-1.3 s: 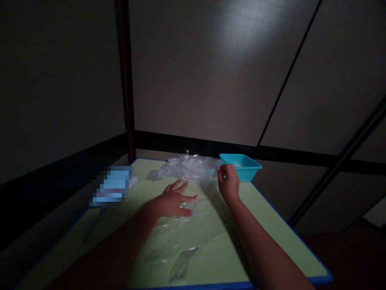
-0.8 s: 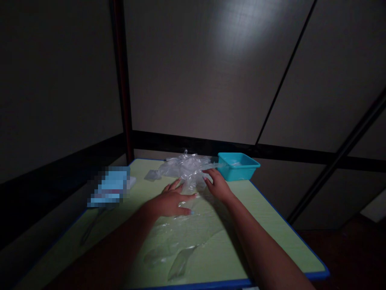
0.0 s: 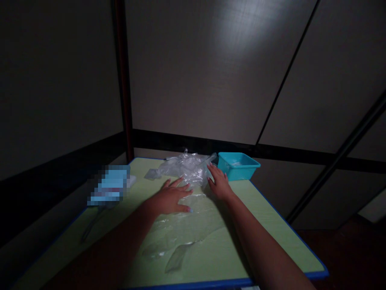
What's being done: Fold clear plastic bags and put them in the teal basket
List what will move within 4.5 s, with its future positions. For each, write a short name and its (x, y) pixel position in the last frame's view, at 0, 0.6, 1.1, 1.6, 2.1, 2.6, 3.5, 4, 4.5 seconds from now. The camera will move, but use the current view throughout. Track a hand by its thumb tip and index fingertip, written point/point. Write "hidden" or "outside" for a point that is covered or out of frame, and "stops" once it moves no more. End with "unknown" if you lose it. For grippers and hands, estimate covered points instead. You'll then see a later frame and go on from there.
clear plastic bag: (188, 222) (188, 221) (188, 221) (187, 223) (183, 224) (178, 223) (177, 220) (176, 218) (181, 219)
left hand: (190, 212)/(195, 192) (190, 207)/(192, 187) (191, 202)/(192, 188) (187, 211)/(182, 201) (186, 207)/(182, 197) (188, 195)/(185, 193) (188, 189)/(187, 189) (189, 190)/(187, 190) (190, 189)/(192, 188)
right hand: (210, 179)/(208, 165) (208, 181)/(203, 174) (209, 190)/(199, 188) (205, 198)/(205, 196) (197, 213)/(196, 212) (201, 258)/(185, 256) (190, 231)/(179, 230) (183, 233)/(173, 219) (190, 205)/(186, 201)

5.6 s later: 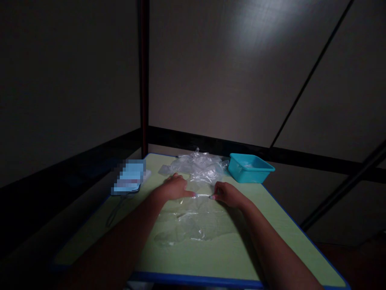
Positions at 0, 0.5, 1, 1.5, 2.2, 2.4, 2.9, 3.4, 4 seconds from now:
clear plastic bag: (196, 214) (196, 210) (197, 201) (199, 204) (201, 205) (200, 206) (197, 205) (204, 198) (204, 193)
left hand: (195, 195)/(184, 194) (196, 186)/(187, 188) (201, 179)/(191, 186) (205, 188)/(193, 198) (206, 191)/(197, 200) (205, 183)/(196, 197) (203, 180)/(195, 198) (211, 200)/(212, 186) (199, 194)/(196, 199)
right hand: (213, 197)/(216, 194) (212, 193)/(213, 196) (215, 190)/(217, 192) (213, 189)/(215, 191) (214, 187)/(214, 186) (216, 200)/(212, 201) (220, 244)/(205, 242) (214, 213)/(204, 209) (218, 198)/(210, 188)

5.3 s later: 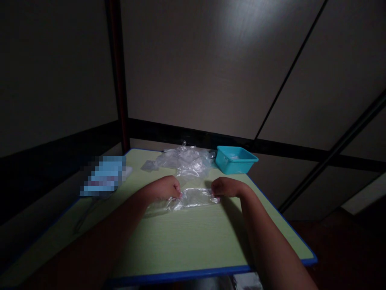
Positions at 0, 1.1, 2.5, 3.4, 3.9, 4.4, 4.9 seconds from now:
clear plastic bag: (192, 197) (194, 193) (194, 193) (190, 192) (187, 193) (186, 193) (184, 190)
left hand: (180, 197)/(178, 197) (180, 192)/(177, 194) (179, 190)/(178, 192) (180, 190)/(178, 192) (180, 190)/(178, 191) (180, 189)/(178, 190) (179, 178)/(173, 181)
right hand: (215, 194)/(215, 197) (218, 191)/(213, 192) (218, 189)/(215, 190) (199, 179)/(200, 179) (194, 181)/(191, 169) stops

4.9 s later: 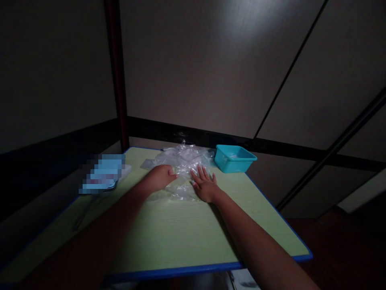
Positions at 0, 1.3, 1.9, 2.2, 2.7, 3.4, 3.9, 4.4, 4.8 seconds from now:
clear plastic bag: (183, 188) (175, 188) (174, 193) (174, 192) (175, 191) (178, 195) (178, 195) (183, 187) (184, 192)
left hand: (178, 176)/(172, 180) (207, 195)/(206, 173) (220, 208)/(215, 182) (220, 209)/(215, 185) (217, 216)/(213, 191) (187, 218)/(192, 197) (164, 208)/(169, 190) (198, 198)/(194, 183) unknown

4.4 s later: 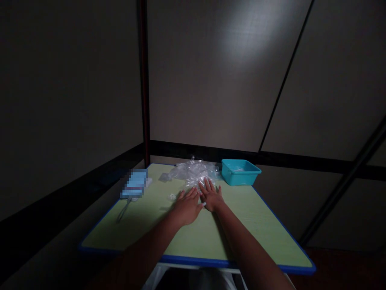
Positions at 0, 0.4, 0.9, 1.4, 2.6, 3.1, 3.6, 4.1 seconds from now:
clear plastic bag: (192, 197) (193, 202) (190, 203) (194, 205) (190, 204) stops
right hand: (200, 193)/(200, 182) (207, 190)/(207, 179) (198, 202)/(197, 190) (206, 203)/(205, 195) (197, 203)/(196, 192) unknown

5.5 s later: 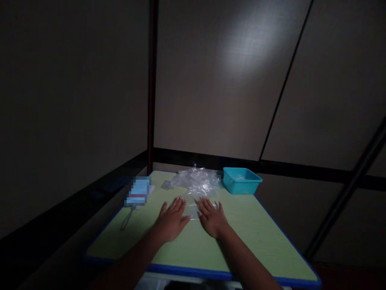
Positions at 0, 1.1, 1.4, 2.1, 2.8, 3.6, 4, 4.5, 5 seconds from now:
clear plastic bag: (191, 212) (201, 211) (202, 212) (206, 212) (206, 209) (201, 206) stops
left hand: (190, 217)/(187, 202) (194, 222)/(200, 218) (195, 223)/(201, 218) (199, 224)/(205, 219) (200, 225)/(206, 220) (201, 224)/(207, 220) (200, 225)/(206, 222) (200, 226)/(207, 220) (201, 226)/(202, 222)
right hand: (201, 212)/(198, 200) (219, 210)/(224, 213) (220, 209)/(226, 208) (229, 209)/(230, 211) (220, 200)/(223, 204) (207, 200)/(216, 188) (210, 218)/(208, 197) (210, 198)/(207, 192) (204, 202)/(201, 194)

